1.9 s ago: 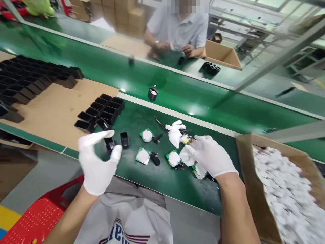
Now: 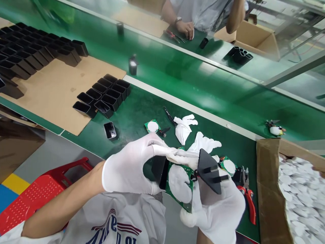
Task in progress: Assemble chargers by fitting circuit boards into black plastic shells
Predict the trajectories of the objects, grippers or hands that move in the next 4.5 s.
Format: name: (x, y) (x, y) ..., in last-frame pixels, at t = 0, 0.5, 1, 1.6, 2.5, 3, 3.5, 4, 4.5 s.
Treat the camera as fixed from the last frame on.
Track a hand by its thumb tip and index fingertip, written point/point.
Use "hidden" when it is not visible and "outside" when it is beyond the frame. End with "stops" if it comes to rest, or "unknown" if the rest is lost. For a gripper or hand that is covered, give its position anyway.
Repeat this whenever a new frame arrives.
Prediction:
black plastic charger shell: (161, 172) (156, 169) (153, 165) (151, 163) (146, 163) (142, 161) (136, 167) (138, 166) (139, 168)
green circuit board with plug cap: (180, 184) (172, 178) (167, 173) (165, 170) (160, 169) (155, 166) (152, 170) (149, 166) (149, 172)
left hand: (159, 182)/(177, 156) (157, 181)/(174, 155) (153, 177)/(171, 155) (158, 180)/(171, 155) (161, 170)/(165, 153) (151, 167)/(162, 145) (148, 171)/(158, 146) (143, 177)/(146, 143) (139, 180)/(150, 146)
right hand: (158, 210)/(180, 164) (156, 200)/(174, 166) (155, 200)/(173, 165) (155, 194)/(175, 162) (159, 155)/(164, 151) (150, 167)/(159, 150) (162, 158)/(156, 151) (138, 173)/(149, 153) (140, 178)/(149, 163)

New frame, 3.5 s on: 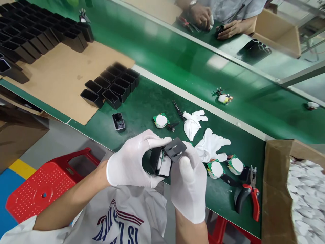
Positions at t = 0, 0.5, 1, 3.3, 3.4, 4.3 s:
green circuit board with plug cap: (165, 165) (161, 161) (160, 167) (167, 173) (167, 172) (165, 165)
left hand: (160, 166)/(173, 141) (153, 171)/(159, 137) (149, 173)/(162, 140) (160, 183)/(169, 153) (162, 184)/(170, 154) (161, 178)/(166, 150)
right hand: (177, 153)/(169, 146) (150, 167)/(161, 147) (151, 172)/(162, 158) (160, 182)/(171, 166) unknown

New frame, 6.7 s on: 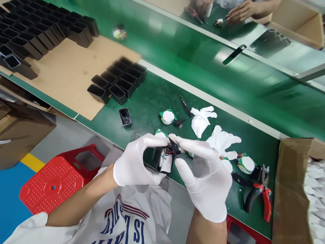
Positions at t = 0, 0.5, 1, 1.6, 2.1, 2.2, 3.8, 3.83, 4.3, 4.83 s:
black plastic charger shell: (162, 159) (162, 158) (160, 156) (159, 147) (158, 150) (158, 149) (83, 91) (82, 92) (94, 100) (90, 98)
green circuit board with plug cap: (167, 161) (166, 161) (167, 159) (159, 128) hidden hidden hidden hidden hidden (87, 92)
left hand: (164, 159)/(168, 144) (164, 159)/(169, 142) (167, 165)/(169, 141) (162, 152)/(160, 128) (156, 155)/(165, 130) (155, 154)/(164, 130) (55, 93)/(50, 86) (58, 90)/(54, 83) (85, 83)/(83, 78) (78, 79)/(80, 77)
right hand: (173, 157)/(180, 145) (176, 161)/(191, 149) (161, 173)/(157, 168) (167, 148)/(164, 137) unknown

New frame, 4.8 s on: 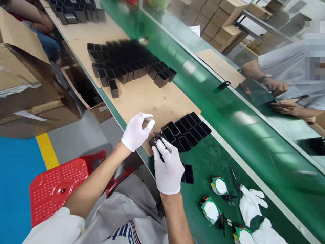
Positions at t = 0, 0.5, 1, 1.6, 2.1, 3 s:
black plastic charger shell: (158, 145) (153, 143) (166, 151) (165, 153) (154, 161) outside
green circuit board with plug cap: (157, 138) (153, 137) hidden hidden (159, 161) (202, 240)
left hand: (152, 121)/(152, 119) (147, 116)/(149, 116) (146, 115)/(148, 116) (153, 164)/(160, 142) (160, 172)/(156, 149) outside
right hand: (157, 147)/(156, 140) (152, 146)/(150, 140) (167, 151)/(159, 142) (172, 153)/(167, 151) (160, 170)/(169, 162) outside

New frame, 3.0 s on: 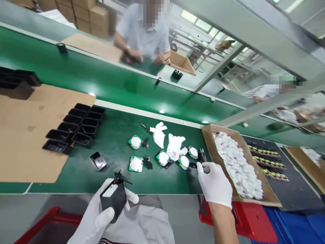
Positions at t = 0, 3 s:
black plastic charger shell: (114, 199) (134, 158)
green circuit board with plug cap: (111, 190) (136, 154)
red and black pliers: (203, 160) (173, 158)
left hand: (115, 206)/(124, 194) (138, 164)/(137, 149)
right hand: (198, 164)/(202, 172) (172, 167)/(171, 164)

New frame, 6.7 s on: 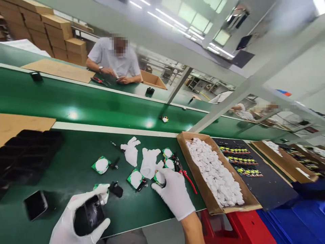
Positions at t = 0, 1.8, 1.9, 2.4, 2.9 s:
green circuit board with plug cap: (160, 178) (120, 227) (115, 226) (110, 223) (109, 222)
right hand: (156, 183)/(156, 168) outside/(119, 203) outside/(116, 202) outside/(109, 204) (108, 239)/(108, 204)

